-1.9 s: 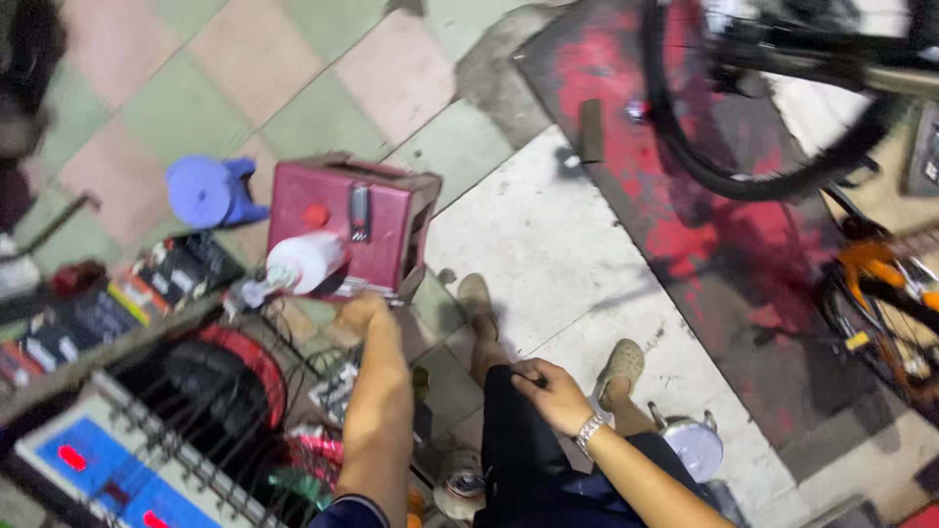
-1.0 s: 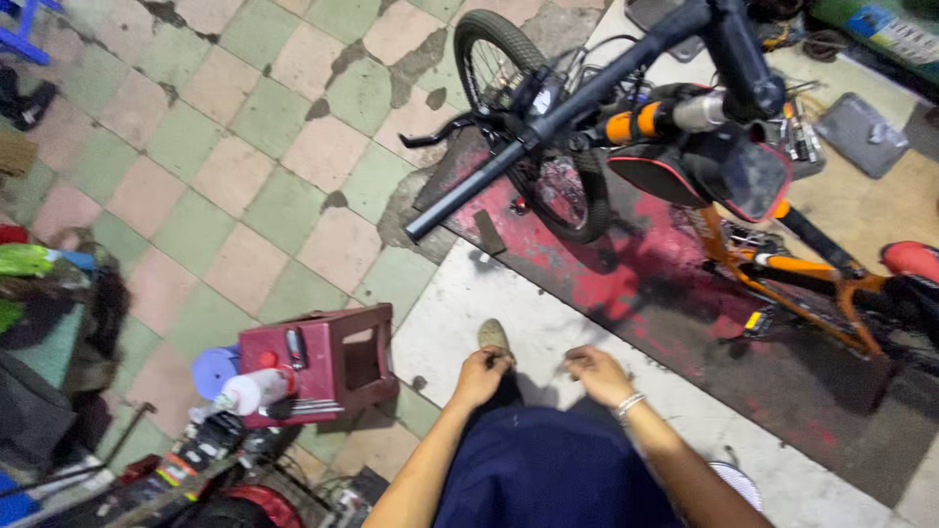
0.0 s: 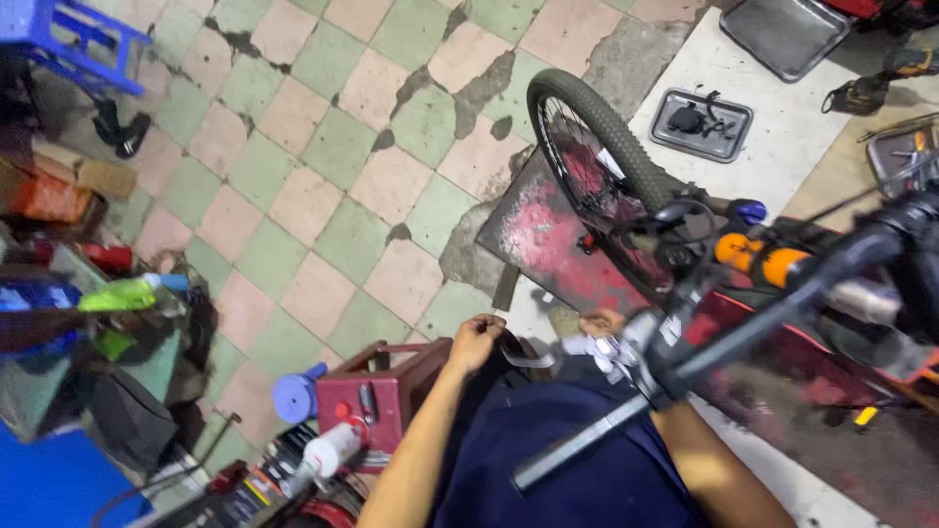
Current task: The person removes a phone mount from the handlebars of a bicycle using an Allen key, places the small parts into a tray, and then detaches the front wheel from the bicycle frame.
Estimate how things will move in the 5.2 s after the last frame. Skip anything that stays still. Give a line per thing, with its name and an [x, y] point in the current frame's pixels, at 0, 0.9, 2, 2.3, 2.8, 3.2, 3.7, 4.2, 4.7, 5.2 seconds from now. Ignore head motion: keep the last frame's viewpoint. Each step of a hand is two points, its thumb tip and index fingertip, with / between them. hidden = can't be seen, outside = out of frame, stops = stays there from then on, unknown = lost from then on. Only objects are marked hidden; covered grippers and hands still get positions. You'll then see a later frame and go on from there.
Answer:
small metal tray holding black phone mount parts: [700, 125] [700, 125] [700, 125] [700, 125] [673, 141] [703, 153] [740, 167] [775, 181] stops
silver-white rectangular block: [609, 164] [609, 164] [609, 164] [609, 164] [609, 164] [609, 164] [646, 133] [690, 81] stops
small brown square block: hidden hidden hidden [587, 141] [553, 167] [612, 113] [618, 112] stops
left hand: [505, 320]/[509, 319] [406, 248]/[412, 256] [556, 28]/[550, 39] [584, 73]/[575, 76] [662, 139]/[648, 145] unknown
right hand: [576, 318]/[574, 310] [515, 328]/[521, 327] [539, 50]/[542, 61] [562, 109]/[557, 118] [560, 169]/[548, 197] [601, 125]/[600, 161] [637, 115]/[626, 151] [522, 119]/[493, 135] [467, 149]/[474, 175] [354, 384]/[396, 376]

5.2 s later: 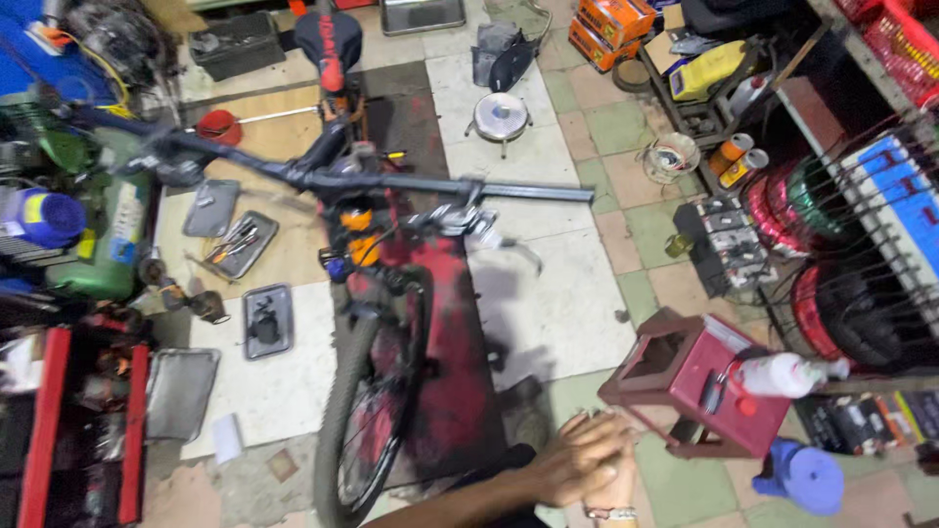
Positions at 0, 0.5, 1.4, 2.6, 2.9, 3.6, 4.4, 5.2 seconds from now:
orange and black mountain bike: [352, 205] [352, 205] [352, 205] [352, 205] [352, 205] [352, 205] [352, 205] [327, 219]
black rectangular rubber mat: [379, 3] [379, 3] [379, 3] [270, 10] [257, 10] [404, 64] [396, 229] [384, 250]
left hand: [606, 455]/[618, 416] [531, 212]/[535, 218] [404, 5]/[408, 14] [329, 69]/[338, 74] [370, 32]/[380, 35] [419, 84]/[426, 98] [394, 199]/[402, 214] [363, 142]/[365, 155]
right hand: [639, 412]/[599, 391] [553, 189]/[540, 201] outside/[404, 10] unknown

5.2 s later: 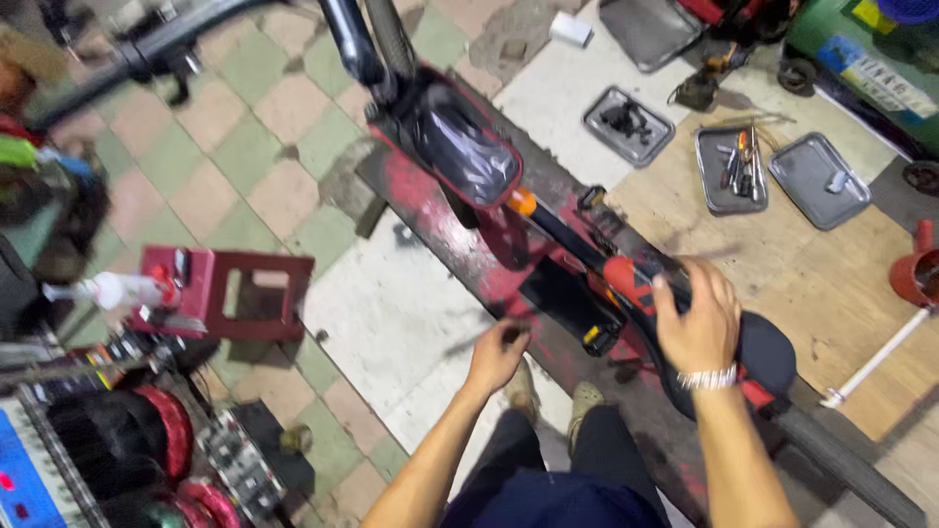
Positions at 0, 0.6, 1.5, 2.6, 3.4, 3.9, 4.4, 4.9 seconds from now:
orange and black mountain bike: [550, 235] [510, 277] [477, 312] [561, 262] [577, 284] [548, 310] [542, 293] [555, 293]
left hand: [535, 326]/[530, 317] [516, 184]/[499, 172] [402, 123]/[379, 117] [402, 81]/[395, 77] [416, 108]/[410, 101] [412, 140]/[404, 126] [408, 140]/[398, 118] [388, 143]/[381, 130]
right hand: [654, 269]/[679, 245] [560, 336]/[589, 321] [541, 256]/[541, 269] [641, 258]/[653, 261] [649, 283]/[660, 295] [623, 312]/[635, 325] [558, 342]/[572, 351] [488, 415]/[497, 415]

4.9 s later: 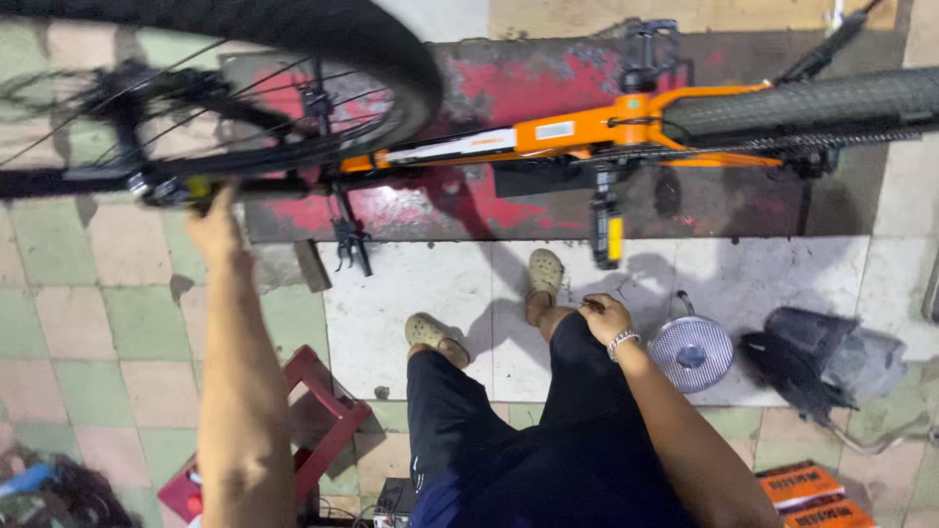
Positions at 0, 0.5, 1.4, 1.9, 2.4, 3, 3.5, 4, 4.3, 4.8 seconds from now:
orange and black mountain bike: [521, 139] [323, 176] [323, 176] [323, 176] [323, 176] [316, 169] [328, 181] [322, 177] [322, 176] [323, 184]
silver-white rectangular block: hidden hidden outside outside outside outside [289, 50] [311, 61] [316, 91] [317, 94]
left hand: [228, 147]/[207, 143] [237, 375]/[255, 363] outside outside/[6, 103] outside outside [281, 69]/[285, 28] [300, 86]/[311, 40] [300, 111]/[315, 66] [301, 113]/[317, 66]
right hand: [568, 292]/[574, 285] [311, 336]/[323, 322] outside/[3, 224] outside [227, 141]/[250, 154] [319, 161]/[335, 157] [327, 169]/[337, 168] [323, 165]/[331, 167] stops

